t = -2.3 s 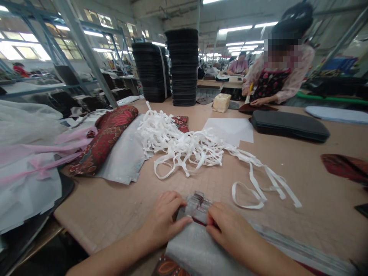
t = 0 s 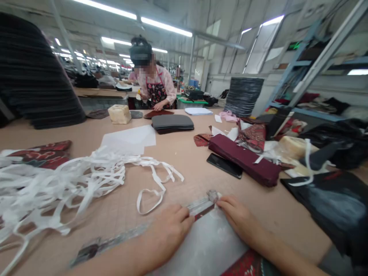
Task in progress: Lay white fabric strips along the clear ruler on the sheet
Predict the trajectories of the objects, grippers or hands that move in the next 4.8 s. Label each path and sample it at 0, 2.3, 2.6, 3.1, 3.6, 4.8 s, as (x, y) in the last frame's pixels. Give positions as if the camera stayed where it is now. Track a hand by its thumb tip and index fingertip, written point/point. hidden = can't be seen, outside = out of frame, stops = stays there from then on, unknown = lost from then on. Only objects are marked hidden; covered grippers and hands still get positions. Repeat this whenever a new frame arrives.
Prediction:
white fabric strip: hidden hidden hidden (161, 168) (162, 171) (183, 135)
tangled pile of white strips: (52, 192) (52, 192) (52, 192) (6, 198) (2, 201) outside
red patterned fabric sheet with grey backing: (187, 249) (169, 243) hidden hidden hidden hidden
left hand: (189, 227)/(193, 225) (151, 254)/(159, 248) (145, 171)/(149, 160) (139, 161)/(140, 163) (138, 162)/(140, 165) (127, 163)/(122, 159)
right hand: (223, 208)/(214, 206) (169, 170)/(167, 173) (160, 161)/(159, 162) (167, 151)/(165, 154) (160, 154)/(153, 149) (225, 110)/(226, 111)

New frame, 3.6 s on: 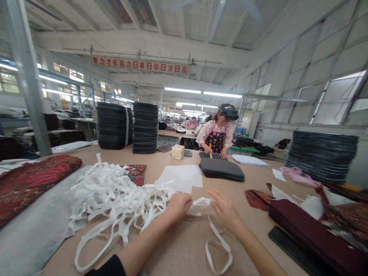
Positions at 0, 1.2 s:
white fabric strip: (212, 222) (241, 189)
left hand: (191, 201)/(191, 205) (180, 198)/(177, 193)
right hand: (213, 201)/(206, 193) (301, 177)/(302, 178)

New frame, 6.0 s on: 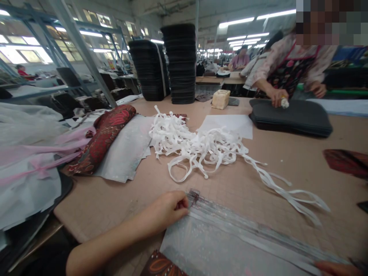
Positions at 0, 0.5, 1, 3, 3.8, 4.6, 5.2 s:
white fabric strip: (247, 238) (248, 241) (248, 239) (287, 255) (302, 264) outside (260, 245)
red patterned fabric sheet with grey backing: (236, 253) (236, 253) (236, 253) (236, 253) (236, 253) (255, 268) (241, 259)
left hand: (185, 212)/(186, 211) (181, 211)/(185, 211) (184, 211)/(187, 214) (256, 254)/(274, 256) (260, 243)/(260, 253) outside (262, 249)/(276, 257)

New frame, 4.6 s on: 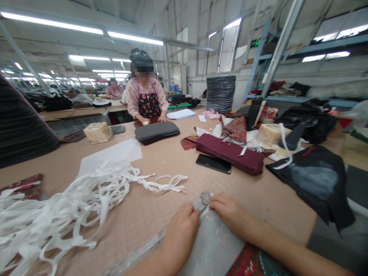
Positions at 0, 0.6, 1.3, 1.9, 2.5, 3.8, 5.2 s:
white fabric strip: (202, 214) (161, 255) outside hidden hidden hidden hidden
red patterned fabric sheet with grey backing: (201, 249) (192, 258) outside (190, 254) (168, 274) outside (177, 269)
left hand: (197, 221)/(199, 221) (168, 252)/(178, 243) outside outside outside outside (164, 259)/(169, 255)
right hand: (214, 208)/(210, 212) (215, 217)/(202, 214) (168, 270)/(160, 270) outside outside outside (214, 209)/(207, 212)

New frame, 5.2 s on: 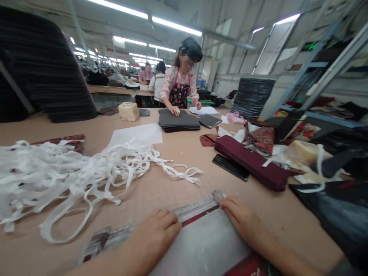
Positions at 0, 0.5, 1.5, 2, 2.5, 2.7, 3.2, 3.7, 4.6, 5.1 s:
tangled pile of white strips: (69, 175) (69, 175) (69, 175) (69, 175) (69, 175) (69, 175) (72, 172) (69, 173) (53, 175) (44, 177)
red patterned fabric sheet with grey backing: (187, 247) (227, 241) (211, 239) (159, 266) (154, 244) stops
left hand: (177, 234)/(181, 233) (217, 210)/(220, 207) (150, 242)/(153, 242) unknown
right hand: (227, 208)/(220, 209) (226, 201)/(221, 204) (220, 199)/(221, 197) (225, 235)/(222, 238) (174, 171)/(174, 175) (166, 168)/(169, 168) (193, 151)/(193, 153) (169, 158)/(167, 157) (156, 150)/(158, 148) (162, 151)/(162, 155)

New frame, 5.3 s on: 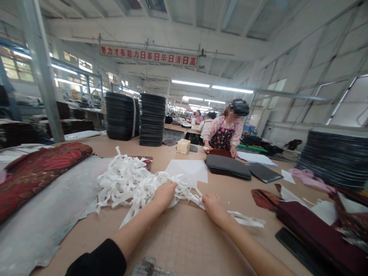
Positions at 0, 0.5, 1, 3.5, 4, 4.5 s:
white fabric strip: hidden (224, 192) hidden (216, 233) (217, 223) (245, 265)
tangled pile of white strips: (138, 184) (130, 183) (121, 181) (145, 188) stops
right hand: (206, 202)/(203, 203) (251, 192)/(250, 196) unknown

